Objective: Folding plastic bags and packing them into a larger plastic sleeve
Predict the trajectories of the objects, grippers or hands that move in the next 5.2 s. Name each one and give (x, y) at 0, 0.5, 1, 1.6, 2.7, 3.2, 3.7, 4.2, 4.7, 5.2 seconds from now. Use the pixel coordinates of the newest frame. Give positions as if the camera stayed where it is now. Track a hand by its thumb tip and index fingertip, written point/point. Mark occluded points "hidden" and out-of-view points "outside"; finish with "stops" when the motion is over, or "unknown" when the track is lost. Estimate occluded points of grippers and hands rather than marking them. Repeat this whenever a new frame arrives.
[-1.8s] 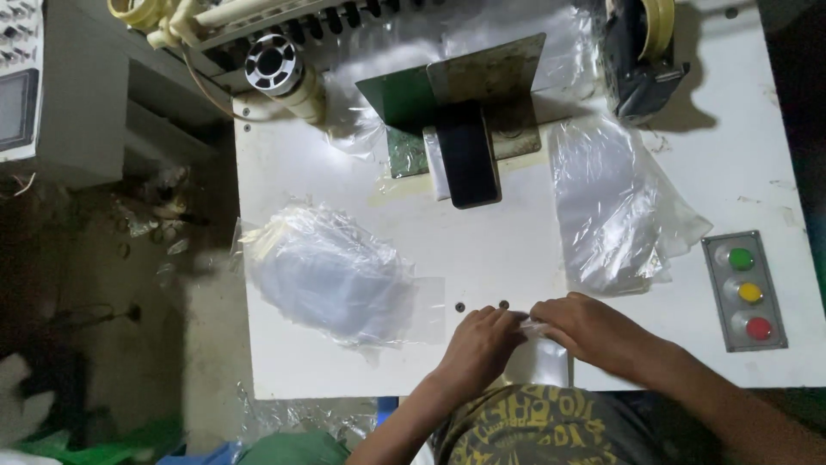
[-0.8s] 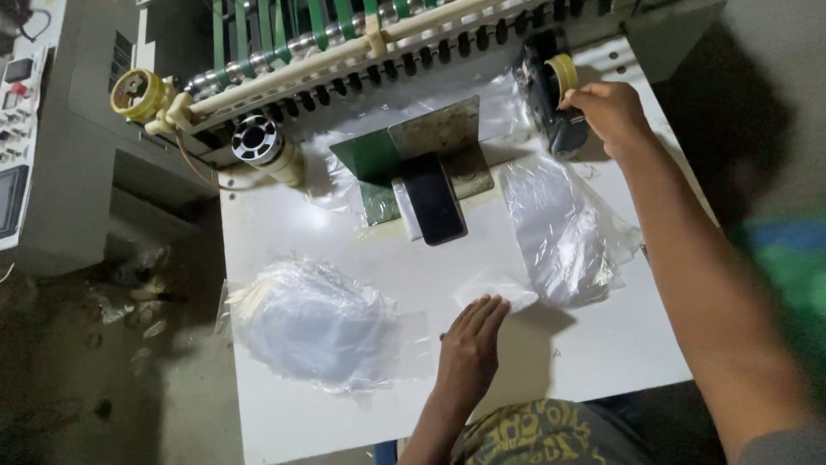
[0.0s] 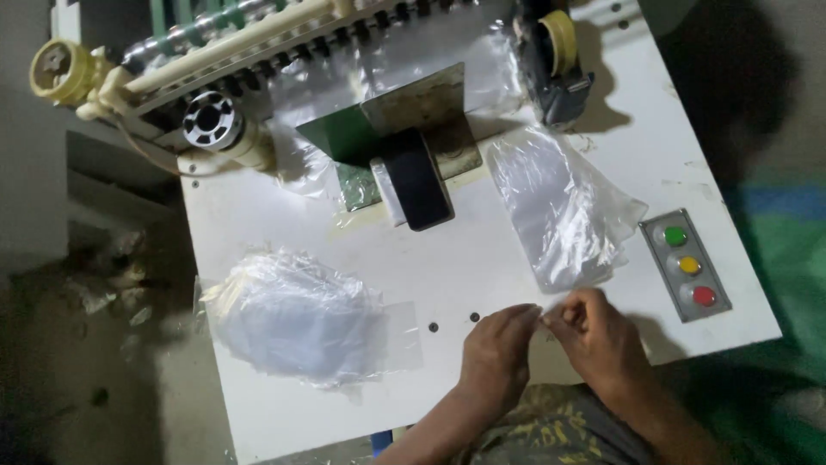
packet of folded plastic bags: (545, 346) (600, 267) stops
stack of clear plastic bags: (558, 209) (558, 216) (547, 205) (532, 396) (477, 317) (517, 329) (508, 355) (512, 301) (471, 289) (494, 306)
clear plastic sleeve: hidden hidden hidden hidden (372, 344) (399, 328) (445, 337) (452, 286) (465, 286) (497, 305)
left hand: (525, 327)/(539, 310) (498, 228)/(497, 221) (537, 237)/(498, 213) (486, 417)/(498, 412) (439, 333)/(438, 302) (412, 333)/(389, 340) (462, 363)/(469, 350) (462, 323)/(459, 308) (531, 358)/(543, 332) (488, 323)/(461, 283)
right hand: (551, 325)/(570, 307) (567, 186)/(590, 178) (537, 216)/(544, 191) (559, 409)/(555, 419) (495, 337)/(494, 318) (516, 331)/(497, 314) (520, 341)/(506, 328) (500, 307)/(482, 289) (526, 292)/(506, 295) (507, 277)/(501, 289)

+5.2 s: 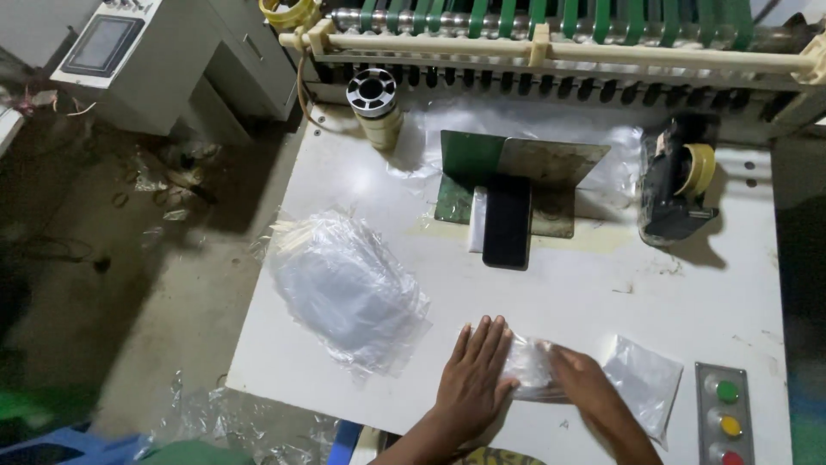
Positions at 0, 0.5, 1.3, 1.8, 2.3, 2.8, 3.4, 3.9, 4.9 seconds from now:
packet of folded plastic bags: (643, 382) (643, 382) (643, 382) (643, 382) (643, 382) (643, 382) (643, 382) (620, 381) hidden
stack of clear plastic bags: (527, 368) (517, 358) (512, 402) (527, 351) (532, 344) (548, 342) (610, 424) (635, 379) hidden
clear plastic sleeve: (529, 368) (517, 359) (512, 397) (526, 351) (530, 343) (546, 342) (606, 424) (631, 378) hidden
left hand: (518, 380)/(509, 332) (508, 372)/(506, 326) (511, 393)/(506, 387) (520, 360)/(528, 348) (506, 368)/(534, 357) (522, 364)/(550, 357) (605, 397)/(616, 398) (645, 399)/(589, 345) (390, 178)/(380, 199)
right hand: (549, 347)/(536, 356) (503, 391)/(509, 338) (523, 389)/(520, 393) (539, 364)/(534, 364) (705, 176)/(674, 200) (650, 266)/(640, 266) (598, 416)/(629, 413) (625, 412)/(656, 390) outside

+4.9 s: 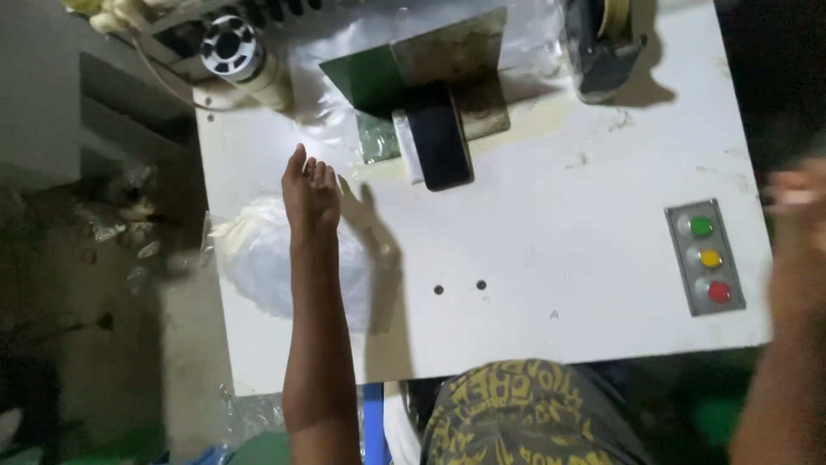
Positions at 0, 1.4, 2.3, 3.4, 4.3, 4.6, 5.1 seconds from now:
stack of clear plastic bags: (329, 84) (350, 54) (259, 106) (512, 388) (460, 365) (494, 291) (523, 292)
stack of clear plastic bags: (529, 39) (490, 27) (567, 112) (597, 208) stops
left hand: (304, 146)/(302, 173) (325, 76)/(342, 68) (287, 126)/(285, 134) (482, 374)/(481, 363) (448, 363)/(448, 355) (442, 319)/(423, 284) (368, 309)/(357, 306)
right hand: (795, 194)/(795, 173) (556, 1)/(521, 34) (566, 167)/(581, 135) (539, 378)/(511, 355) (512, 350)/(489, 364) (510, 305)/(515, 291) (536, 296)/(534, 286)

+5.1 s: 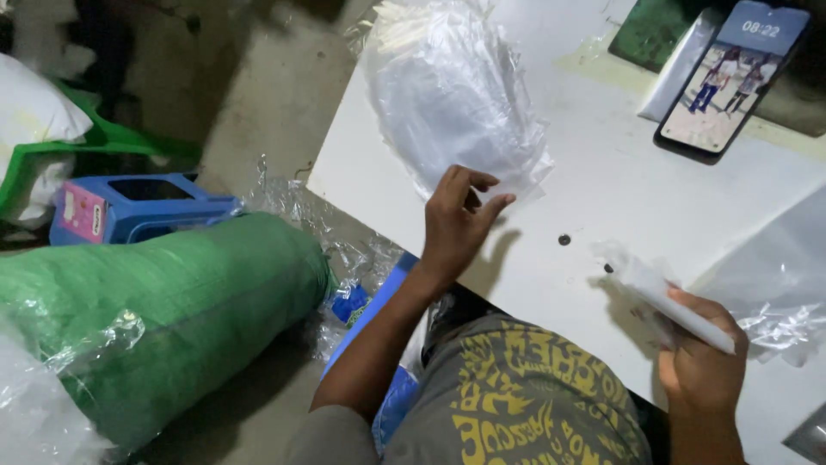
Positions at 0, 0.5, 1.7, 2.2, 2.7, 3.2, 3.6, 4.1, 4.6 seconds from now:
stack of clear plastic bags: (669, 302) (552, 301) (677, 293) (682, 275) (685, 267) (626, 323) (636, 347) (801, 261) (742, 299)
clear plastic sleeve: (497, 174) (520, 235) (682, 296) (695, 279) (685, 267) (630, 318) (636, 347) (801, 261) (742, 299)
left hand: (508, 209)/(497, 198) (541, 270)/(555, 264) (686, 364)/(728, 328) (638, 290)/(649, 233) (618, 271)/(637, 225) (612, 285)/(606, 269) (616, 301)/(625, 287) (675, 240)/(729, 230) (659, 290)/(686, 282)
right hand: (665, 311)/(675, 302) (569, 310)/(568, 282) (695, 307)/(669, 292) (713, 293)/(735, 261) (650, 272)/(695, 231) (623, 296)/(630, 280) (629, 317)/(627, 305) outside outside

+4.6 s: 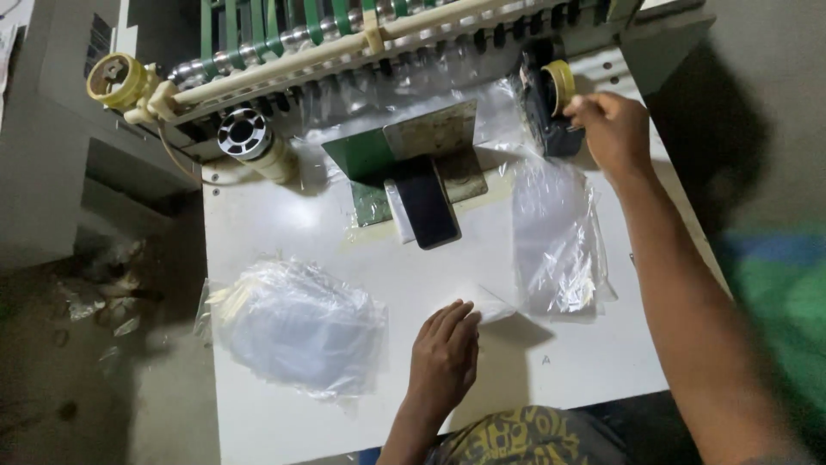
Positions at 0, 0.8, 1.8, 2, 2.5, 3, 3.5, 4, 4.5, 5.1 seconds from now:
stack of clear plastic bags: (483, 307) (540, 334) (516, 310) stops
stack of clear plastic bags: (558, 239) (558, 239) (575, 209) (548, 225) (552, 369) (555, 277) (509, 429) (491, 409) (485, 391) (484, 342)
clear plastic sleeve: (483, 307) (540, 334) (516, 310) stops
left hand: (473, 329)/(480, 313) (521, 321)/(517, 306) (542, 212)/(562, 206) (512, 224)/(519, 212) (552, 227)/(555, 194) (502, 258)/(526, 259) (470, 389)/(477, 384) (466, 421)/(464, 459) (454, 376)/(453, 383) (404, 344)/(388, 314)
right hand: (576, 103)/(566, 113) (547, 314)/(583, 283) (564, 226)/(574, 213) (551, 238)/(555, 228) (563, 368)/(567, 368) (559, 281)/(563, 273) (522, 411)/(505, 390) (519, 401)/(489, 361) (507, 371)/(487, 369) (484, 362)/(474, 340)

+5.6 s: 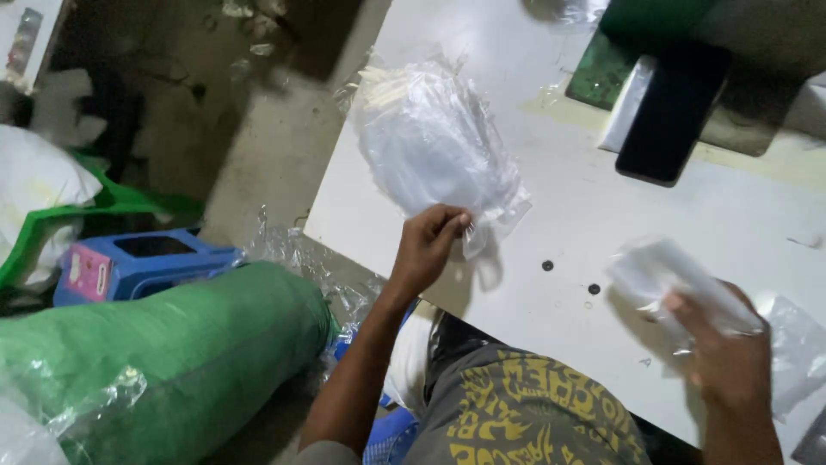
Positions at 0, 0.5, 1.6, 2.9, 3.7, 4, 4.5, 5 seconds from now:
stack of clear plastic bags: (684, 291) (686, 318) (628, 299) (602, 338) (717, 278) (669, 272) (704, 285) (726, 374)
clear plastic sleeve: (483, 227) (628, 276) (631, 300) (606, 332) (717, 278) (669, 272) (704, 285) (726, 374)
left hand: (473, 223)/(479, 226) (585, 294)/(614, 278) (623, 314)/(626, 254) (605, 313)/(602, 297) (669, 267)/(715, 258) (616, 292)/(669, 291) (663, 309)/(704, 309) (702, 360)/(746, 368)
right hand: (665, 305)/(680, 290) (669, 339)/(652, 317) (659, 293)/(638, 289) (622, 317)/(621, 305) outside outside outside (704, 362)/(737, 369)

